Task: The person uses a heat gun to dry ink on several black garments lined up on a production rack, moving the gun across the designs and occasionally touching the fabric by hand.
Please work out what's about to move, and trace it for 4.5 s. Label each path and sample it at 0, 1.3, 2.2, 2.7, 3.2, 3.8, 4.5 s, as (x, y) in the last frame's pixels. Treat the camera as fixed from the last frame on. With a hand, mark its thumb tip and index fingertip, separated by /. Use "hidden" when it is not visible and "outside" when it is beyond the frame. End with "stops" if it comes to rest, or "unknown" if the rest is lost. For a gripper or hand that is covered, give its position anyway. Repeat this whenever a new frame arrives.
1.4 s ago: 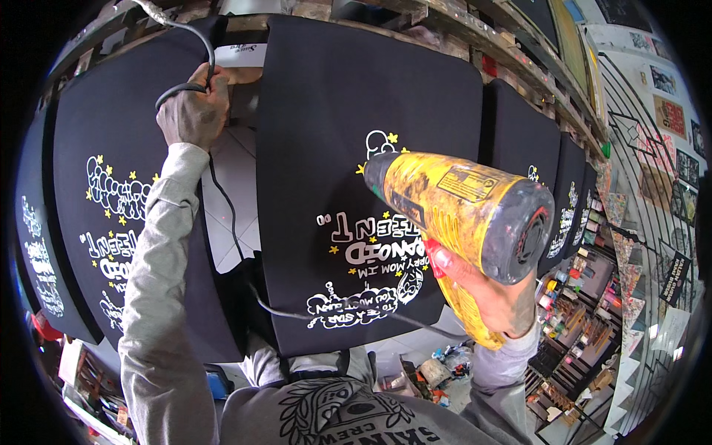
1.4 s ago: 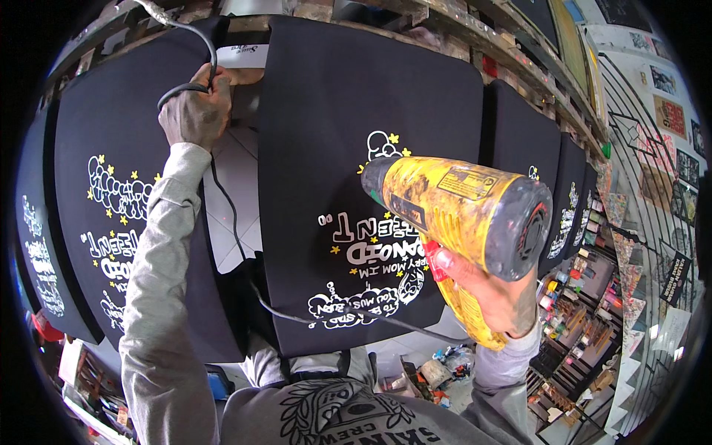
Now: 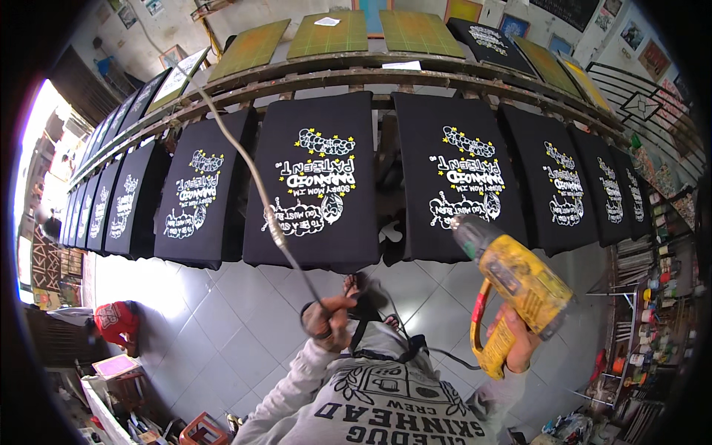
yellow heat gun: (517, 280) (352, 178) (350, 178) (349, 174) (359, 173) (367, 167) (369, 168)
power cord with taped splice: (298, 273) (205, 158) (203, 158) (202, 161) (214, 159) (233, 157) (216, 159)
left hand: (336, 316)/(348, 300) (200, 186)/(214, 165) (206, 178)/(218, 167) (206, 181)/(217, 173) (204, 171)/(218, 186) (227, 170)/(240, 166) (215, 179)/(223, 155)
right hand: (511, 311)/(514, 295) (342, 193)/(354, 185) (340, 193)/(353, 187) (338, 191)/(350, 184) (348, 188)/(362, 180) (358, 183)/(371, 171) (360, 181)/(374, 173)

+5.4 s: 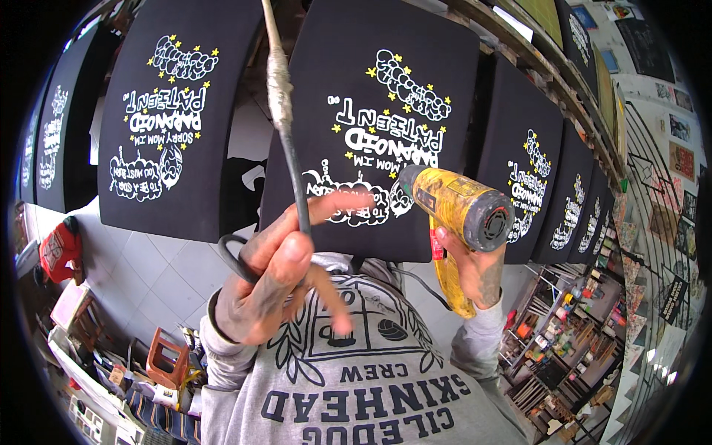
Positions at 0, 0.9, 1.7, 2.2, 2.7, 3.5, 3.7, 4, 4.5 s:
yellow heat gun: (454, 205) (448, 201) (442, 193) (403, 171) (399, 162) (404, 127) (392, 115) stops
power cord with taped splice: (295, 178) (209, 227) (205, 212) (165, 250) (167, 262) (188, 229) stops
left hand: (308, 243)/(343, 204) (231, 238)/(244, 286) (198, 233)/(218, 198) (150, 247)/(168, 223) (164, 261)/(179, 267) (188, 227)/(192, 214) (189, 231)/(193, 220) (187, 228)/(196, 220) (190, 225)/(195, 218)
right hand: (441, 230)/(451, 211) (441, 229)/(448, 209) (432, 221)/(441, 197) (394, 209)/(397, 191) (400, 196)/(404, 162) (409, 169)/(413, 125) (400, 155)/(402, 113) (396, 149)/(392, 111) (397, 154)/(395, 111)

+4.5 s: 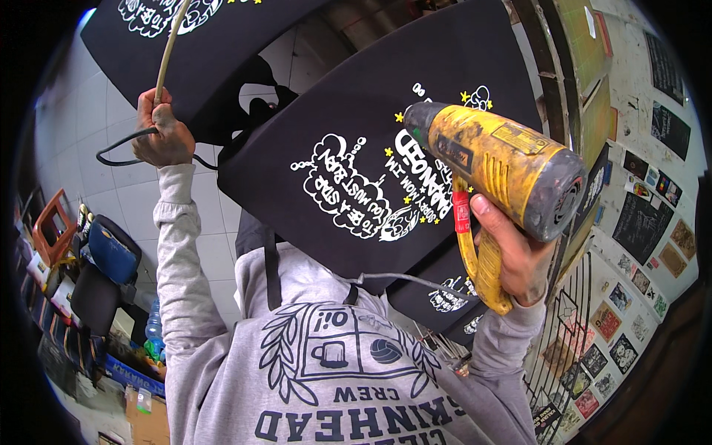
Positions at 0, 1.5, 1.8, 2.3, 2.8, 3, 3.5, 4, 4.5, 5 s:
yellow heat gun: (493, 162) (501, 202) (522, 197) (519, 199) (521, 194) (532, 186) (533, 185) (534, 187) (539, 173) (551, 139)
left hand: (157, 97)/(167, 93) (155, 103)/(161, 95) (155, 100)/(159, 96) (159, 99)/(159, 98) (160, 101)/(159, 99) (154, 103)/(160, 99) (153, 104)/(159, 102) (157, 101)/(158, 97) (154, 102)/(159, 99) (152, 106)/(155, 104)
right hand: (477, 206)/(498, 164) (489, 236)/(511, 201) (504, 230)/(521, 205) (506, 227)/(520, 200) (510, 223)/(521, 195) (519, 213)/(530, 189) (523, 208)/(534, 186) (522, 212)/(534, 192) (534, 194)/(538, 182) (551, 156)/(548, 152)

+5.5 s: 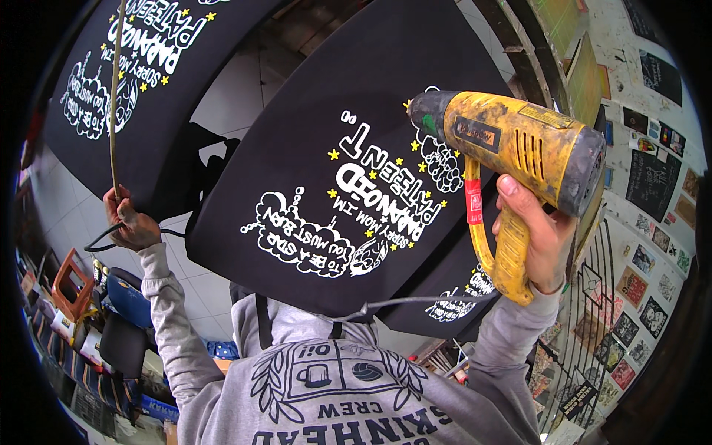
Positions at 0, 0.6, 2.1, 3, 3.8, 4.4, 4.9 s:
yellow heat gun: (510, 142) (515, 137) (501, 250) (499, 251) (495, 255) (506, 259) (509, 257)
power cord with taped splice: (117, 195) (116, 193) (109, 184) stops
right hand: (510, 172)/(513, 157) (508, 169)/(511, 151) (483, 279)/(504, 247) (480, 280)/(495, 252) (482, 284)/(496, 255) (493, 283)/(507, 259) (493, 283)/(507, 259)

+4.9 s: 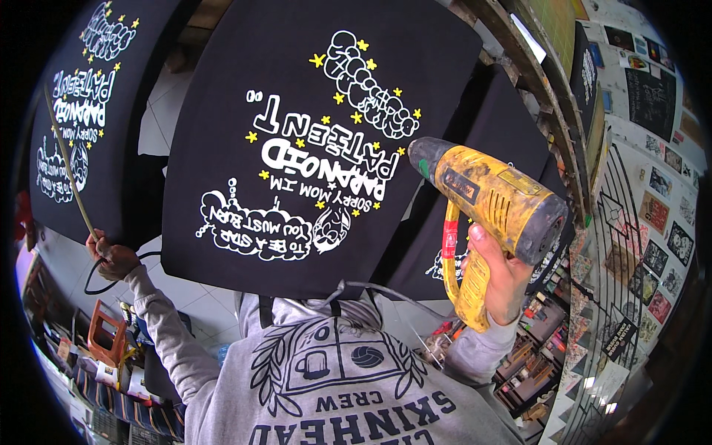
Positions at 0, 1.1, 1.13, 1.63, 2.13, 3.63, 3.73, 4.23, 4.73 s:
yellow heat gun: (489, 196) (503, 151) (503, 151) (504, 153) (498, 133) (488, 79) (473, 79) (471, 72) (467, 69)
right hand: (474, 232)/(490, 199) (499, 181)/(509, 162) (498, 181)/(508, 162) (496, 182)/(507, 161) (498, 164)/(506, 148) (482, 112)/(491, 100) (472, 108)/(481, 93) (461, 99)/(473, 87) (468, 100)/(478, 90)

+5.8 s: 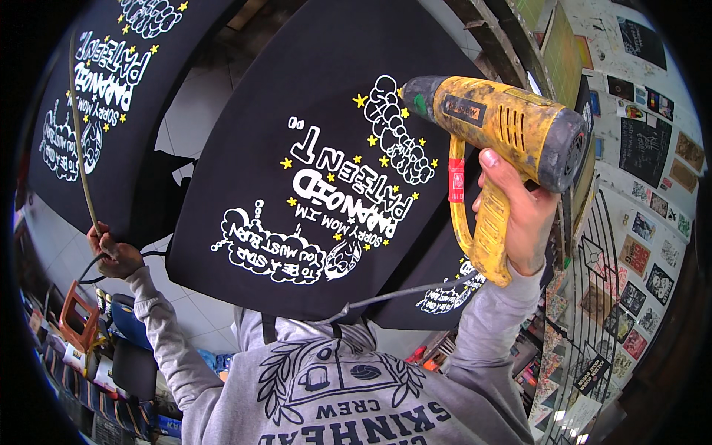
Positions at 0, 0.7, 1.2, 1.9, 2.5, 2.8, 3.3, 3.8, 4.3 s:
yellow heat gun: (498, 125) (498, 124) (484, 135) (537, 209) (140, 218) (101, 183) (75, 170) (82, 167) (75, 174)
power cord with taped splice: (97, 228) (97, 228) (97, 229) (75, 288) hidden hidden hidden hidden (71, 81)
left hand: (100, 234)/(104, 223) (99, 234)/(104, 225) (101, 234)/(103, 223) (79, 306)/(72, 264) unknown
right hand: (490, 150)/(496, 136) (498, 149)/(502, 140) (474, 166)/(482, 144) (546, 278)/(518, 244) (130, 294)/(174, 207) (79, 232)/(125, 171) (59, 203)/(81, 178) (63, 202)/(88, 176) (58, 208)/(83, 184)

